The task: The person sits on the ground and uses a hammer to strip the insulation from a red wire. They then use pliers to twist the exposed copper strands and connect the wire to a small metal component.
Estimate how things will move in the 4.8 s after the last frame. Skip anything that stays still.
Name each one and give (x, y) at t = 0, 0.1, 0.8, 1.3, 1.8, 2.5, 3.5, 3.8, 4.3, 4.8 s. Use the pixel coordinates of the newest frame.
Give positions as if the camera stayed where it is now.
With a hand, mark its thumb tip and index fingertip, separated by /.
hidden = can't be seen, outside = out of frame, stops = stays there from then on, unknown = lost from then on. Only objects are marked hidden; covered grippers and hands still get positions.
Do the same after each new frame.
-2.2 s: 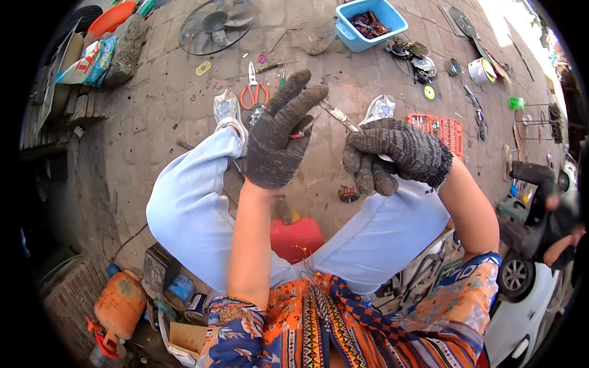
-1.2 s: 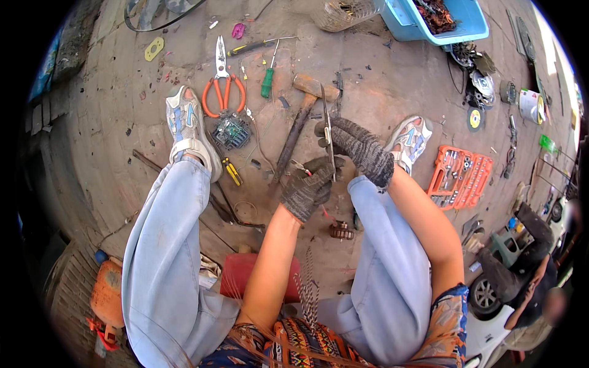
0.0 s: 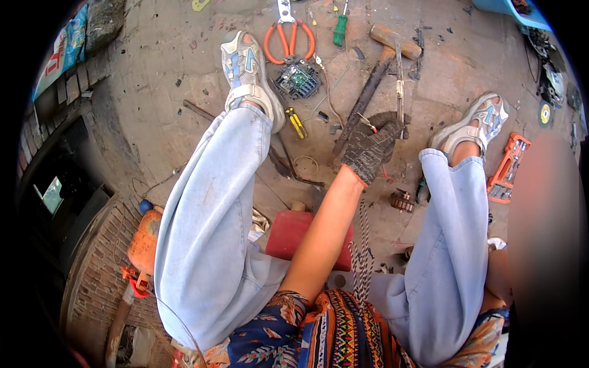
small metal knife: (400, 90) (399, 90) (392, 90) (389, 88) (402, 92) (412, 99) (432, 53) (423, 49) (417, 38) (410, 48)
red wire with metal terminal: (381, 161) (381, 162) (377, 161) (374, 160) (378, 140) (389, 149) (384, 101) (393, 95) (383, 83) (389, 77)
rusty hammer: (373, 83) (373, 83) (373, 83) (373, 83) (373, 83) (373, 83) (389, 73) (400, 67) (393, 83) (393, 83)
left hand: (399, 127)/(402, 122) (398, 126)/(402, 121) (393, 125)/(394, 118) (391, 122)/(394, 118) (404, 133)/(406, 127) (413, 144)/(415, 133) (380, 102)/(372, 89) (393, 53)/(393, 49) (388, 31)/(383, 22) (394, 25)/(401, 26)
right hand: outside (401, 367)/outside (406, 362)/(393, 357) (408, 353)/(394, 340) (429, 89)/(426, 77) (407, 102)/(388, 102) (420, 58)/(419, 59) (409, 55)/(406, 54) (402, 41)/(402, 45) (389, 47)/(377, 52)

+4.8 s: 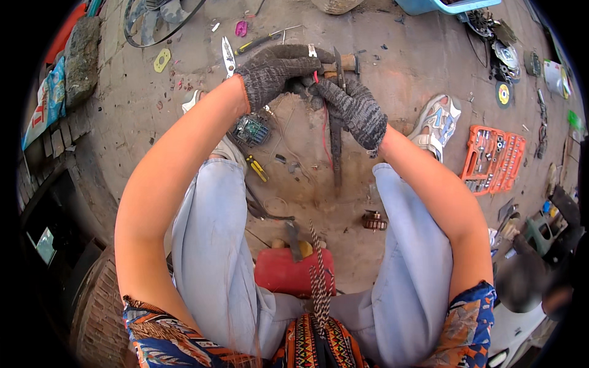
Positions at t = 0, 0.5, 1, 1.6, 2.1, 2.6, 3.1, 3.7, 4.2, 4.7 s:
small metal knife: (341, 78) (353, 78) (353, 79) (349, 77) (351, 78) (358, 78) (351, 81) (346, 80) (340, 79) (342, 78)
red wire with metal terminal: (325, 112) (332, 146) (342, 122) (339, 119) (334, 119) (352, 114) (351, 120) stops
left hand: (318, 62)/(328, 60) (332, 60)/(338, 58) (336, 57)/(342, 44) (331, 55)/(333, 47) (330, 54)/(335, 47) (330, 54)/(334, 46) (334, 51)/(332, 51) (333, 51)/(330, 52) (328, 54)/(326, 52) (331, 53)/(334, 48)
right hand: (320, 83)/(312, 90) (334, 83)/(328, 91) (331, 84)/(336, 88) (327, 84)/(333, 84) (326, 87)/(339, 85) (346, 82)/(356, 83) (350, 88)/(351, 86) (345, 89)/(350, 86) (348, 91)/(351, 89) (351, 94)/(353, 85)

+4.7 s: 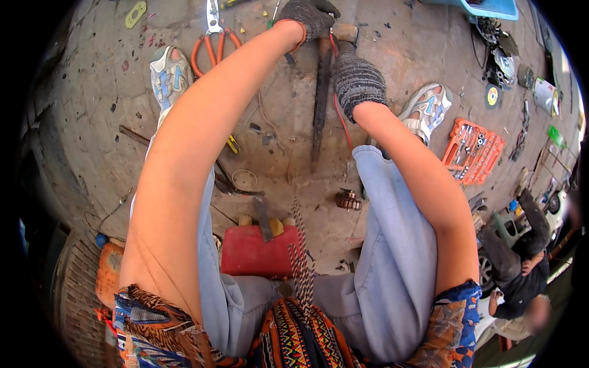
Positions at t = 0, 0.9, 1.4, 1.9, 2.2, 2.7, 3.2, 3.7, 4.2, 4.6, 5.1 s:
small metal knife: (337, 48) hidden hidden hidden (341, 53) (353, 58) (356, 46) (347, 60) (344, 54) (348, 49) (343, 55)
red wire with metal terminal: (334, 92) (334, 94) (333, 94) (334, 94) (340, 87) (332, 73) (334, 70) (340, 82) (330, 90) (334, 89) (304, 96)
left hand: (330, 21)/(333, 17) (333, 18)/(333, 17) (333, 18)/(333, 17) (334, 18)/(334, 17) (330, 11)/(333, 9) (317, 2)/outside (320, 4)/outside (325, 17)/(328, 6) (343, 18)/(352, 7) (336, 11)/outside (339, 22)/(337, 10)
right hand: (345, 66)/(347, 58) (343, 66)/(345, 57) (344, 70)/(347, 61) (344, 74)/(347, 66) (347, 66)/(347, 59) (351, 63)/(338, 51) (358, 57)/(344, 59) (331, 64)/(337, 63) (338, 65)/(330, 74) (341, 59)/(334, 68) (326, 60)/(319, 69)

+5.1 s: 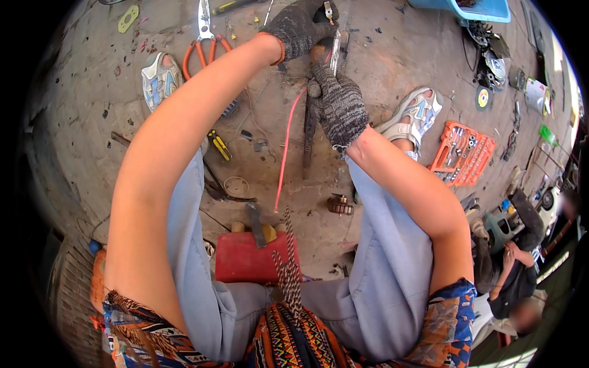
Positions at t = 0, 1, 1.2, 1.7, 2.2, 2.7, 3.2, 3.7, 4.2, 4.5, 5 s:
small metal knife: (334, 61) (341, 60) (344, 55) (331, 40) hidden hidden hidden hidden hidden hidden hidden
red wire with metal terminal: (295, 103) (309, 92) (297, 89) (327, 98) (325, 98) (325, 100) (326, 99) (324, 99) (326, 100) stops
left hand: (331, 28)/(329, 15) (325, 22)/(314, 20) (323, 22)/(314, 20) (312, 33)/(307, 28) (315, 29)/(308, 25) (312, 33)/(308, 27) (318, 28)/(310, 25) (316, 32)/(308, 26) (319, 26)/(310, 22) stops
right hand: (317, 66)/(310, 76) (332, 70)/(337, 57) (338, 72)/(344, 48) (337, 70)/(334, 45) (337, 66)/(332, 43) (335, 67)/(331, 43) (337, 69)/(334, 44) (335, 70)/(333, 43) stops

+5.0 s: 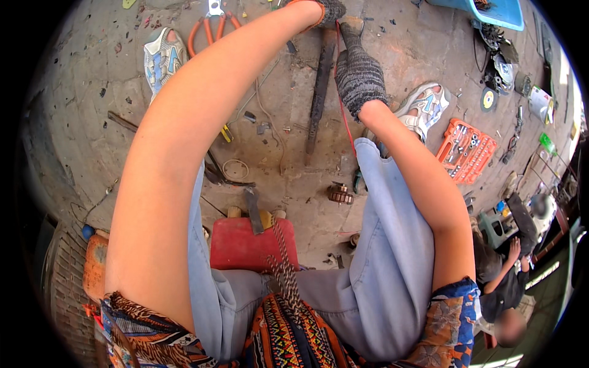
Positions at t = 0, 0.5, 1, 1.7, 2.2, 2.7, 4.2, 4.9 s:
red wire with metal terminal: (338, 88) (333, 87) (326, 82) (334, 82) (331, 82) (330, 79) (335, 56) (331, 71)
left hand: (334, 10)/(322, 7) (334, 8)/(321, 6) (335, 10)/(324, 8) (337, 10)/(327, 4) (334, 8)/(327, 1) (336, 5)/outside (336, 3)/outside (349, 9)/(347, 5)

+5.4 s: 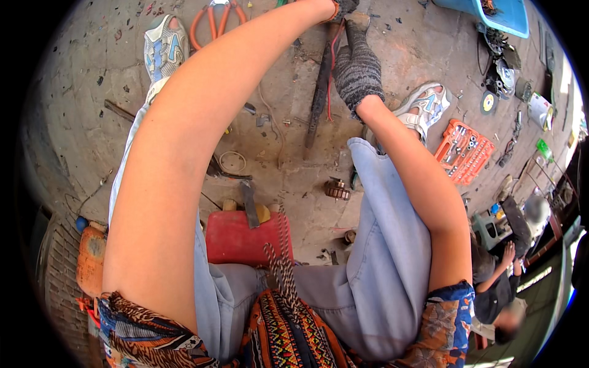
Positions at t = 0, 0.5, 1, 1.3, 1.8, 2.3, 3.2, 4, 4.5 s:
red wire with metal terminal: (332, 63) (333, 62) (333, 63) (336, 54) (335, 50) (334, 49) (345, 40) (337, 44) (343, 39)

